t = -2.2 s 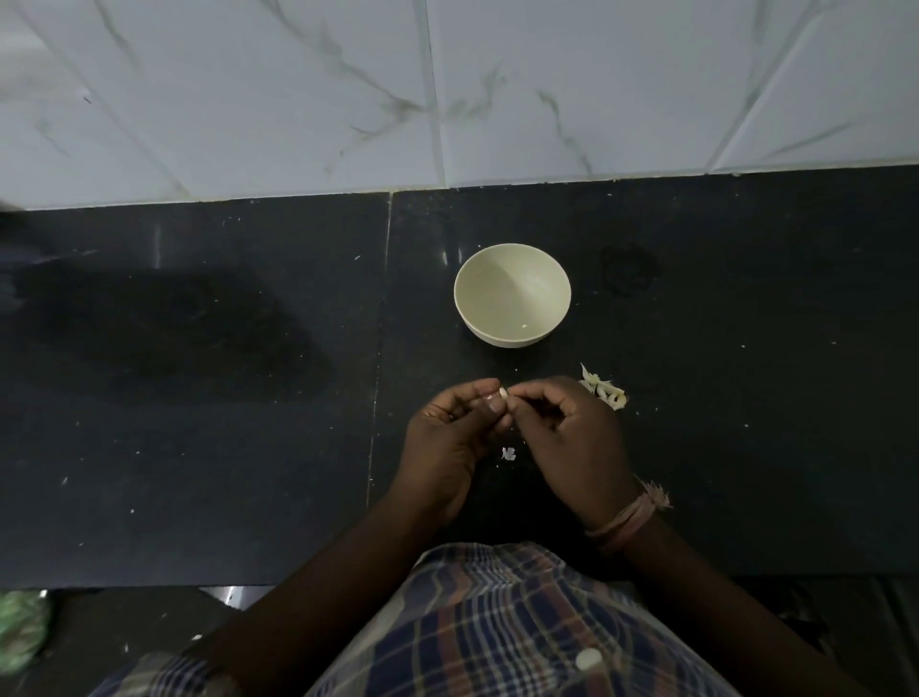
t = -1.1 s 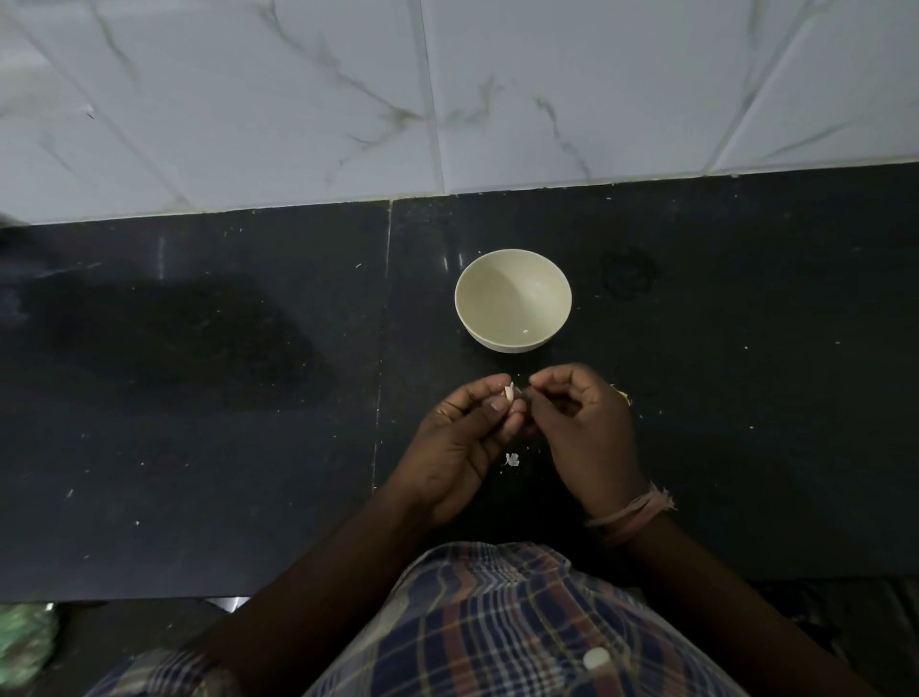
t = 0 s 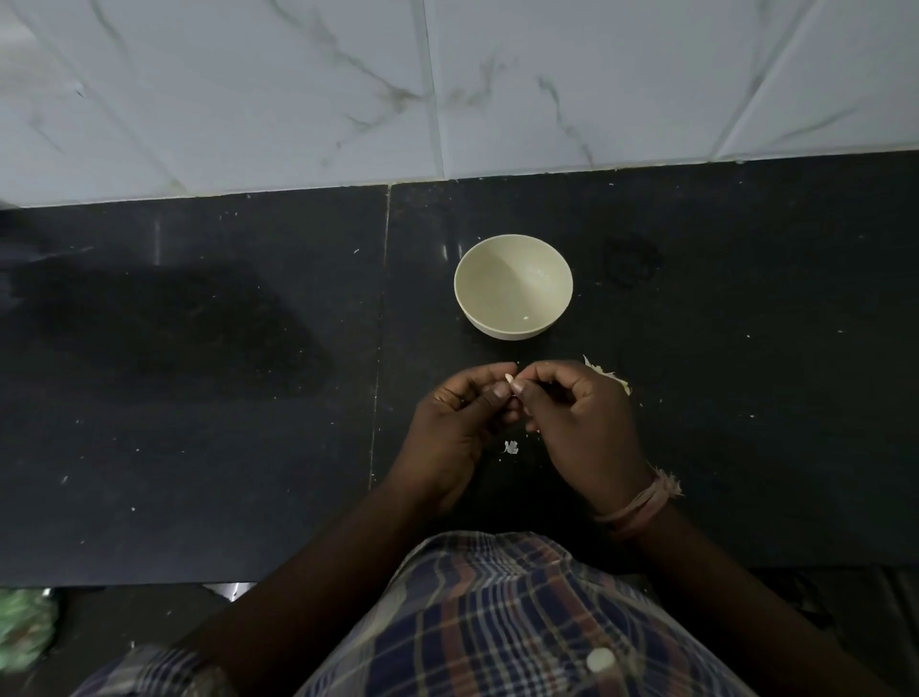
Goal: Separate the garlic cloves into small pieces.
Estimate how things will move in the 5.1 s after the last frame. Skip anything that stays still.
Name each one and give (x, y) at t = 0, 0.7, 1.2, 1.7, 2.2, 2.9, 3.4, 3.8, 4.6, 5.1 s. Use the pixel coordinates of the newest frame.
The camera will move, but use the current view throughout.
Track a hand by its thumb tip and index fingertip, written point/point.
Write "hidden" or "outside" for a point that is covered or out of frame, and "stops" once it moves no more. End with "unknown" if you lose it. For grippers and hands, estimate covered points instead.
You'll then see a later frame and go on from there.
left hand: (505, 394)/(515, 372) (494, 398)/(498, 378) (490, 404)/(499, 383) (470, 366)/(508, 375) (493, 394)/(503, 384) (493, 395)/(501, 377) (503, 393)/(509, 383) (507, 394)/(513, 382) (514, 400)/(523, 393) (505, 399)/(517, 387)
right hand: (521, 383)/(517, 382) (529, 389)/(526, 382) (527, 389)/(519, 375) (517, 398)/(505, 393) (510, 387)/(511, 382) (513, 390)/(513, 379) (521, 392)/(522, 388) (517, 390)/(522, 393) stops

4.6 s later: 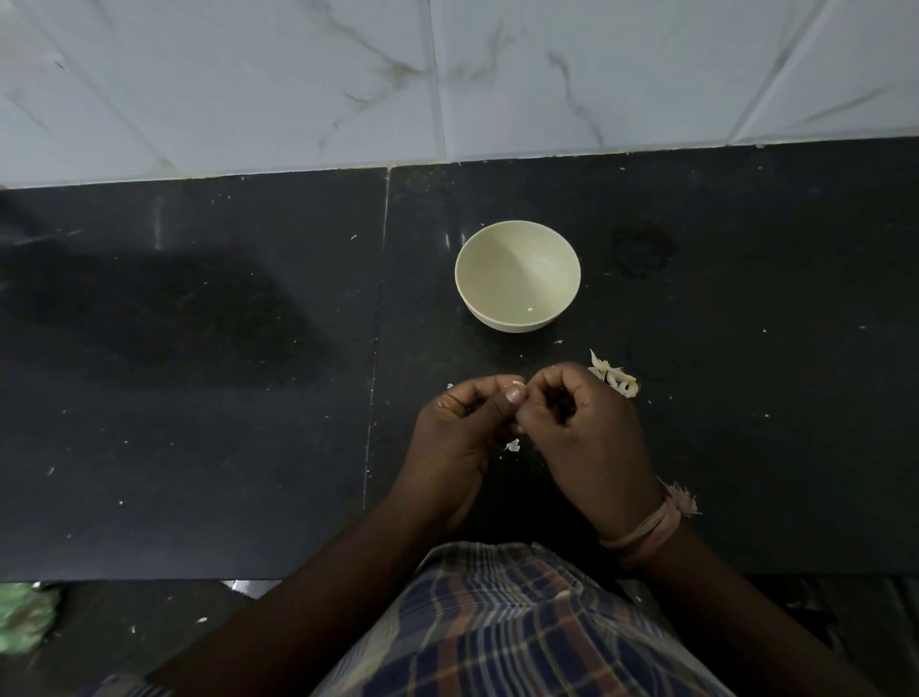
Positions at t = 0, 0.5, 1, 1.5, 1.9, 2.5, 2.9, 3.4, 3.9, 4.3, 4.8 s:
small garlic clove: (517, 384) (512, 387) (508, 385) (502, 379) (504, 378) (510, 378) (501, 372) (506, 375) (505, 377) (509, 370) (498, 370)
left hand: (517, 397)/(526, 389) (507, 396)/(520, 382) (501, 392)/(512, 377) (500, 393)/(511, 372) (501, 390)/(511, 369) (502, 390)/(517, 373) (496, 384)/(509, 370) (497, 384)/(510, 370) (498, 380)/(513, 372) (510, 385)/(516, 365) (502, 387)/(510, 359)
right hand: (521, 395)/(527, 402) (526, 390)/(529, 395) (547, 360)/(546, 402) (514, 386)/(514, 385) (514, 389)/(513, 391) (515, 387)/(516, 393) (525, 377)/(515, 378) (516, 385)/(517, 382) (515, 387)/(517, 391) (514, 381)/(520, 386) (540, 361)/(529, 370)

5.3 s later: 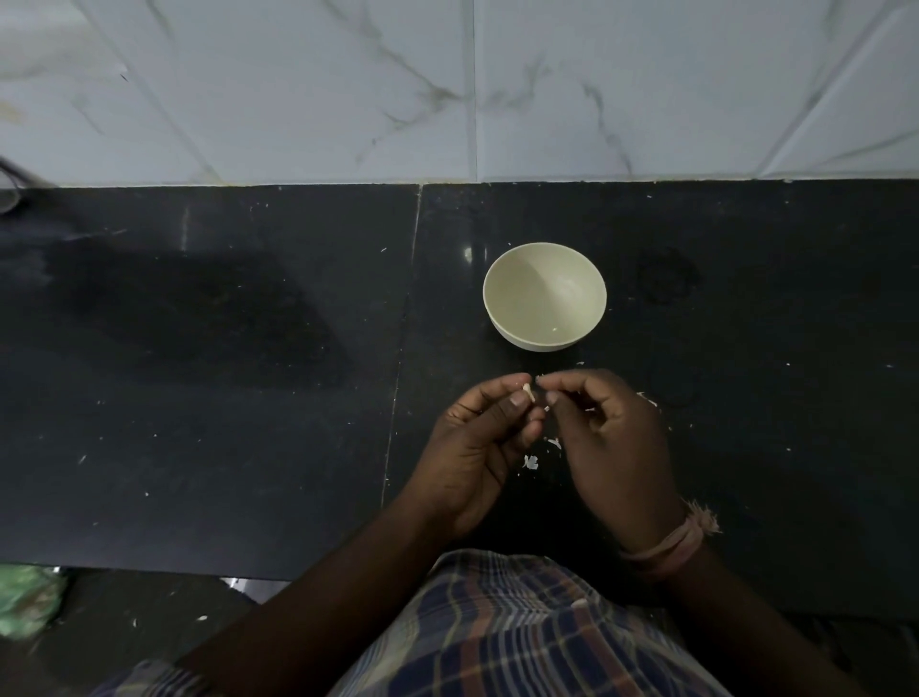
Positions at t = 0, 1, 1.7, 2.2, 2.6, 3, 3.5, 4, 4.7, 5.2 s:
left hand: (524, 403)/(532, 383) (522, 402)/(530, 392) (512, 405)/(519, 393) (519, 406)/(526, 393) (525, 397)/(535, 386) (532, 384)/(542, 374) (529, 385)/(541, 371) (520, 392)/(532, 392) (533, 399)/(541, 383) (526, 403)/(537, 392)
right hand: (555, 394)/(545, 379) (534, 405)/(538, 404) (553, 411)/(555, 408) (538, 409)/(537, 411) (537, 399)/(535, 403) (539, 385)/(543, 399) (547, 369)/(537, 385) (552, 394)/(543, 374) (543, 396)/(544, 392) (546, 403)/(540, 402)

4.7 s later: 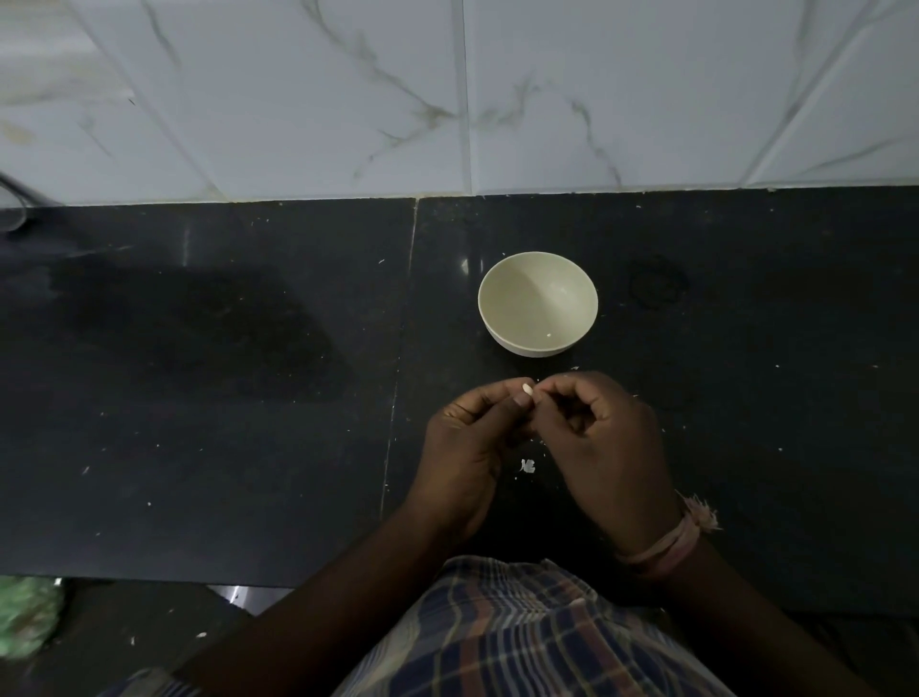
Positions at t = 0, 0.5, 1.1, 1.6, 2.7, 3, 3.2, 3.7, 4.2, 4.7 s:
small garlic clove: (527, 388) (531, 394) (533, 392) (536, 386) (524, 383) (522, 384) (520, 385) (518, 391) (524, 393) (508, 388)
left hand: (527, 401)/(534, 385) (520, 405)/(530, 394) (527, 403)/(540, 393) (529, 395)/(541, 390) (517, 388)/(527, 372) (513, 389)/(521, 374) (513, 390)/(520, 376) (512, 400)/(517, 381) (514, 400)/(521, 383) (499, 396)/(510, 379)
right hand: (537, 397)/(537, 394) (539, 405)/(533, 403) (534, 396)/(536, 409) (534, 390)/(534, 401) (576, 359)/(557, 385) (568, 400)/(546, 398) (570, 374)/(558, 408) (530, 392)/(525, 386) (530, 392)/(525, 395) (558, 418)/(527, 384)

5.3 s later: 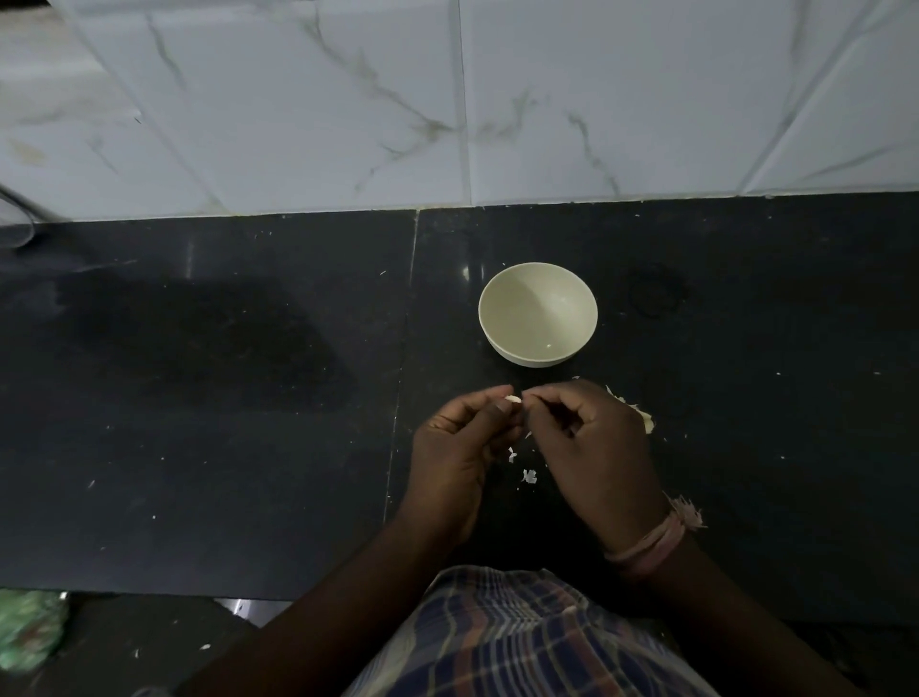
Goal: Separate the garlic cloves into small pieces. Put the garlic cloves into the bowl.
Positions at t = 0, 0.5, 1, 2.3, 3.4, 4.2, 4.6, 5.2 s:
small garlic clove: (514, 400) (525, 406) (529, 406) (526, 346) (544, 325) stops
garlic clove with a long thin tip: hidden hidden hidden hidden (608, 422) (550, 416) (544, 405) (550, 415)
left hand: (509, 407)/(513, 393) (516, 413)/(520, 396) (521, 414)/(534, 395) (527, 358)/(523, 354) (544, 411)/(560, 405) (553, 427)/(548, 420) (545, 414)/(545, 402) (540, 423)/(546, 410)
right hand: (532, 402)/(525, 398) (534, 413)/(536, 421) (543, 402)/(534, 411) (544, 423)/(537, 420) (607, 424)/(606, 427) (567, 422)/(557, 418) (557, 409)/(547, 408) (555, 419)/(550, 424)

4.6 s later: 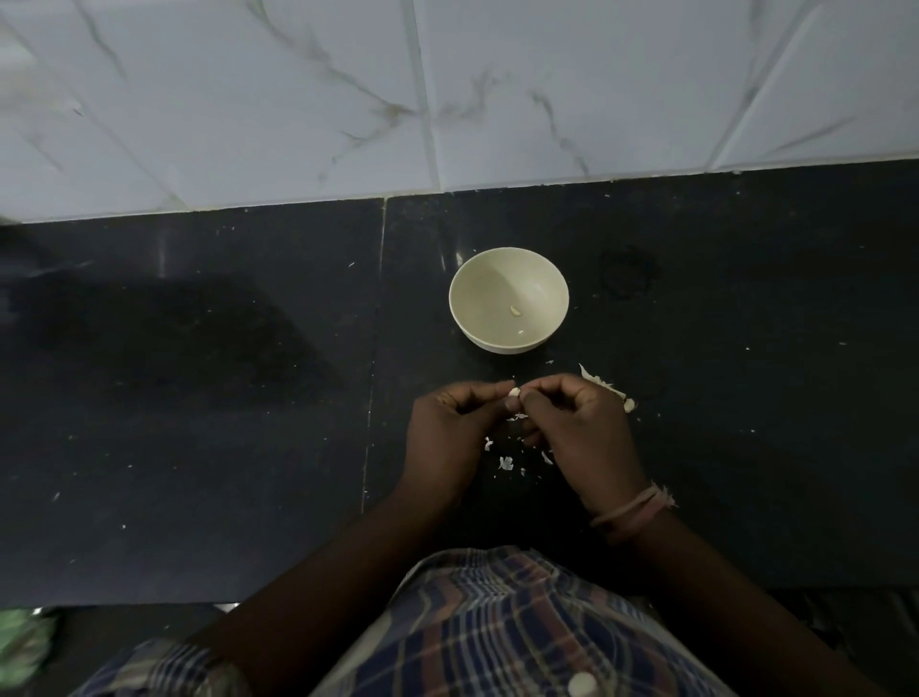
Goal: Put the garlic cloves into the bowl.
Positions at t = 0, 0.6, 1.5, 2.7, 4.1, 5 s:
garlic clove with a long thin tip: (514, 392) (520, 402) (487, 390) (494, 399) stops
left hand: (516, 401)/(515, 389) (510, 411)/(516, 397) (482, 398)/(487, 382) (499, 409)/(498, 390) (495, 415)/(507, 411) (497, 409)/(506, 407)
right hand: (527, 396)/(517, 395) (525, 406)/(520, 412) (526, 398)/(516, 407) (509, 398)/(507, 395) (510, 426)/(509, 430) (534, 389)/(517, 378)

